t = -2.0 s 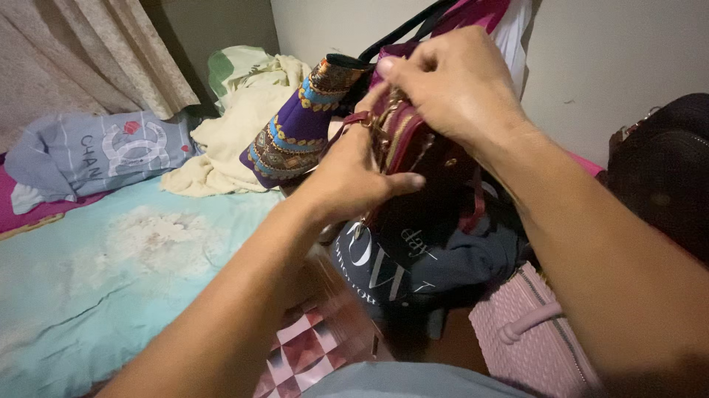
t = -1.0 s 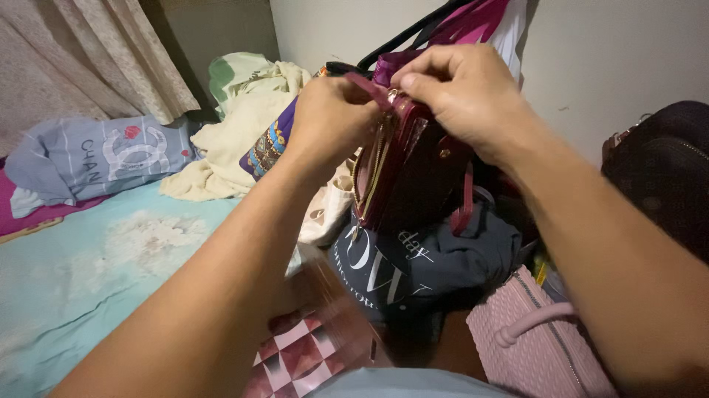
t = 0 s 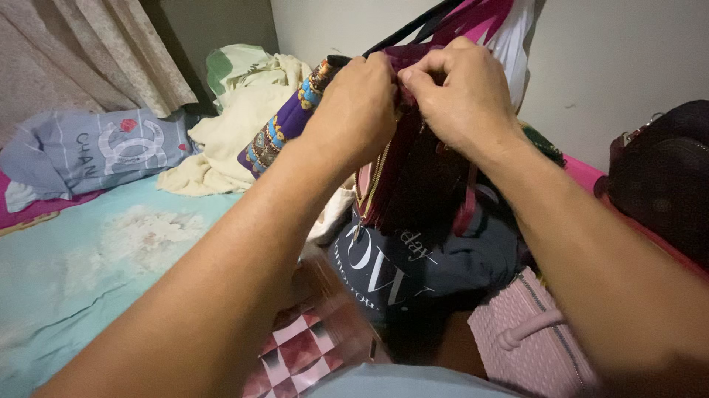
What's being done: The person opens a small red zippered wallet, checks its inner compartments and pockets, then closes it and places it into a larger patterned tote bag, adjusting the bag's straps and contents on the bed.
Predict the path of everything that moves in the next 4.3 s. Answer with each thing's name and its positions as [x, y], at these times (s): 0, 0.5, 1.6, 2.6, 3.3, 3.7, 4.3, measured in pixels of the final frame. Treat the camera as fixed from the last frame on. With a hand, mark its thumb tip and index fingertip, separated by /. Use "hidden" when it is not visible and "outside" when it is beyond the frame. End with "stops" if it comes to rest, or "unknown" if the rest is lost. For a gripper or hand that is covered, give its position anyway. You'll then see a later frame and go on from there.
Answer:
red and brown zippered wallet: [412, 160] [409, 162] [410, 165] [424, 166] [436, 164] [452, 158] [466, 161]
left hand: [386, 91]/[381, 74] [388, 82]/[376, 80] [380, 110]/[384, 132] [397, 121]/[398, 144] [428, 90]/[425, 108] [447, 86]/[448, 107] [469, 111]/[452, 109]
right hand: [404, 74]/[412, 74] [411, 76]/[410, 78] [393, 84]/[404, 87] [412, 85]/[424, 93] [447, 111]/[437, 93] [522, 75]/[518, 66] [484, 86]/[486, 82]

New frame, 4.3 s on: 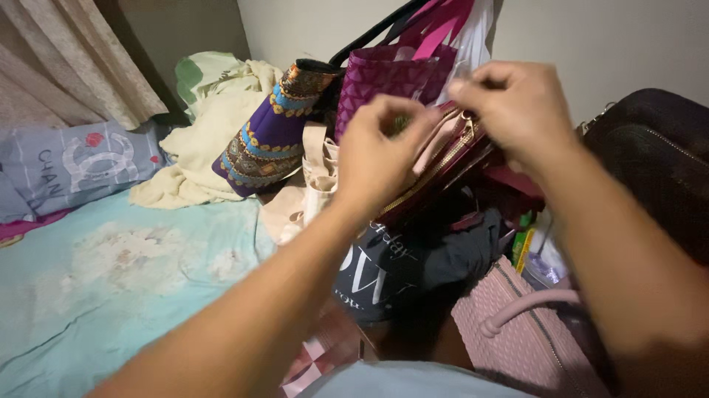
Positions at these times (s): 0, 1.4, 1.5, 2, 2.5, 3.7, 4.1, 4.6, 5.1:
red and brown zippered wallet: [438, 164] [450, 152] [448, 152] [446, 157] [434, 162] [433, 172] [434, 169] [440, 168] [444, 168]
left hand: [437, 116]/[421, 114] [453, 167]/[453, 127] [452, 163]/[453, 127] [450, 161]/[447, 140] [449, 166]/[430, 136] [429, 182]/[407, 166] [435, 181]/[430, 147] [437, 182]/[438, 145] [432, 182]/[430, 156]
right hand: [449, 91]/[452, 87] [476, 77]/[464, 92] [474, 84]/[479, 96] [451, 96]/[471, 110] [431, 110]/[450, 107] [424, 129]/[445, 135] [443, 113]/[456, 120] [447, 115]/[455, 125] [438, 127]/[447, 139]

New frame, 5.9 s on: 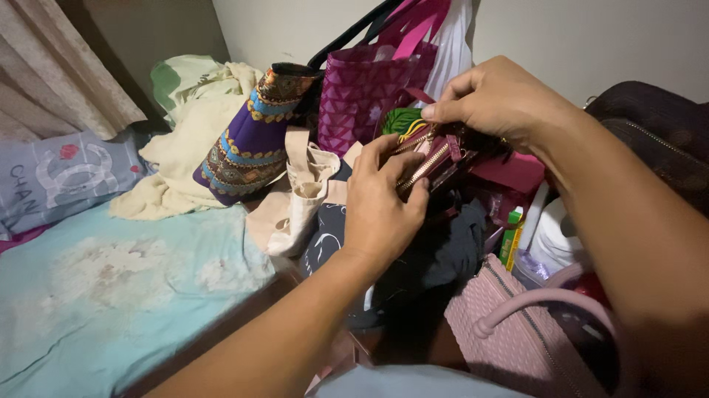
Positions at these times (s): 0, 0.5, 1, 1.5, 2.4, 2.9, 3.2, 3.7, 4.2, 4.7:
red and brown zippered wallet: [434, 161] [435, 159] [433, 165] [429, 170] [415, 179] [414, 181] [414, 181] [393, 164] [381, 158] [373, 163]
left hand: [423, 181]/[418, 153] [442, 164]/[424, 150] [435, 163]/[413, 155] [426, 163]/[403, 142] [408, 188]/[379, 162] [407, 192]/[378, 166] [405, 189]/[377, 169] [371, 191]/[357, 164] [336, 181]/[333, 175] [330, 206]/[324, 200]
right hand: [425, 115]/[438, 125] [434, 108]/[446, 118] [430, 119]/[441, 130] [419, 129]/[426, 137] [406, 137]/[419, 150] [395, 140]/[408, 156] [392, 146]/[402, 164] [358, 145]/[373, 165] [375, 129]/[398, 83] [360, 136]/[391, 87]

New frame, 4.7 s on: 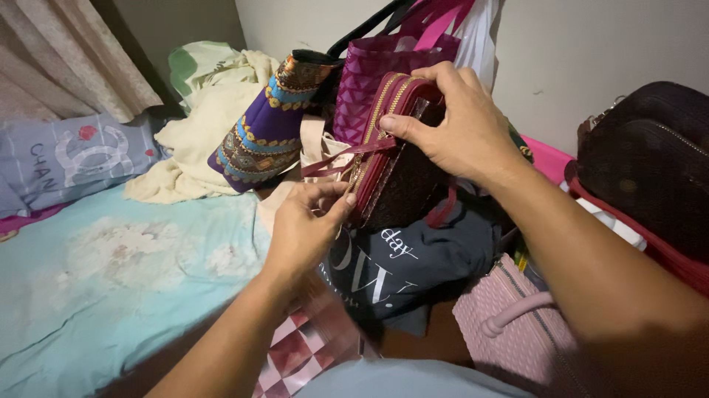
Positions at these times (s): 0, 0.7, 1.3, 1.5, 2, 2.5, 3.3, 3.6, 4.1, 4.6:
red and brown zippered wallet: [397, 155] [396, 153] [394, 155] [391, 155] [403, 160] [402, 164] [408, 163] [414, 166] [435, 159] [450, 166]
left hand: [351, 196]/[345, 190] [382, 205]/[349, 179] [368, 197]/[351, 182] [345, 170]/[356, 178] [351, 167]/[360, 177] [350, 170]/[359, 163] [358, 178]/[365, 172] [363, 173]/[369, 169] [396, 179]/[368, 173] [424, 204]/[398, 147]
right hand: [386, 126]/[419, 77] [379, 136]/[419, 81] [373, 147]/[412, 84] [366, 149]/[407, 85] [369, 132]/[412, 76] [369, 139]/[405, 97] [391, 125]/[423, 112] [399, 121]/[430, 113] [432, 111]/[450, 103] [473, 120]/[477, 102]

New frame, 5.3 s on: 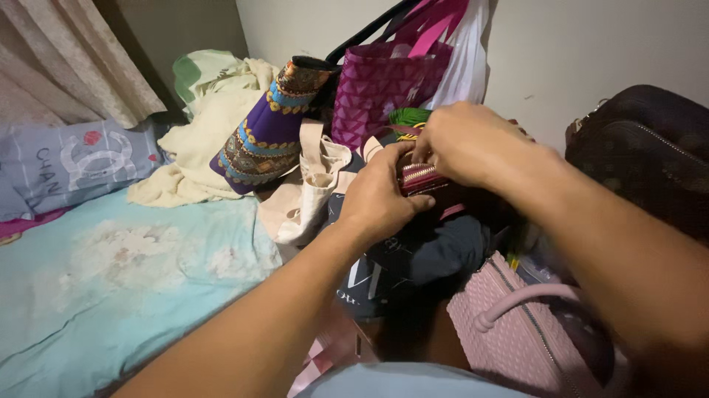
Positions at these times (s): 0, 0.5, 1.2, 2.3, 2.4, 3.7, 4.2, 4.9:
red and brown zippered wallet: [454, 179] [458, 186] [459, 185] [466, 186] [466, 186] [469, 180] stops
left hand: [432, 206]/[411, 145] [433, 222]/[416, 173] [446, 205]/[430, 154] [460, 206]/[451, 158] [462, 205]/[451, 157] [457, 201]/[442, 150] [454, 186]/[436, 160] [459, 187]/[446, 161]
right hand: [444, 157]/[418, 159] [442, 178]/[430, 175] [434, 178]/[462, 174] [462, 185]/[478, 178] [462, 185]/[476, 177] [448, 158]/[453, 172] [447, 156]/[456, 176] [442, 150]/[444, 170]

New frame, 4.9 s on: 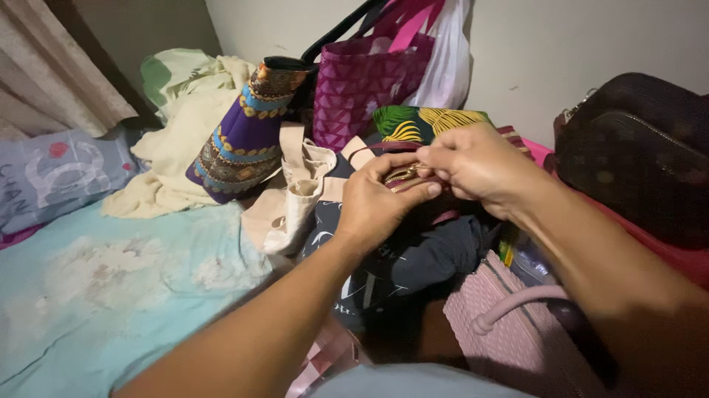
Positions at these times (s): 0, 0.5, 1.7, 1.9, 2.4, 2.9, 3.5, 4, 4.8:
red and brown zippered wallet: [448, 179] [453, 173] [382, 154] [362, 158] [348, 161] stops
left hand: [437, 188]/[423, 161] [416, 189]/[397, 172] [328, 151]/[295, 129] [360, 98]/[347, 64] [340, 91]/[339, 80] [341, 96]/[340, 82] [352, 115]/[344, 81] [347, 122]/[344, 84] [337, 73]/[313, 106]
right hand: [418, 150]/[422, 170] [376, 176]/[395, 185] [393, 156]/[427, 83] [359, 159]/[401, 75] [335, 148]/[367, 84] [363, 151]/[369, 83] [373, 149]/[358, 109] [374, 111]/[369, 100] [449, 182]/[443, 176]

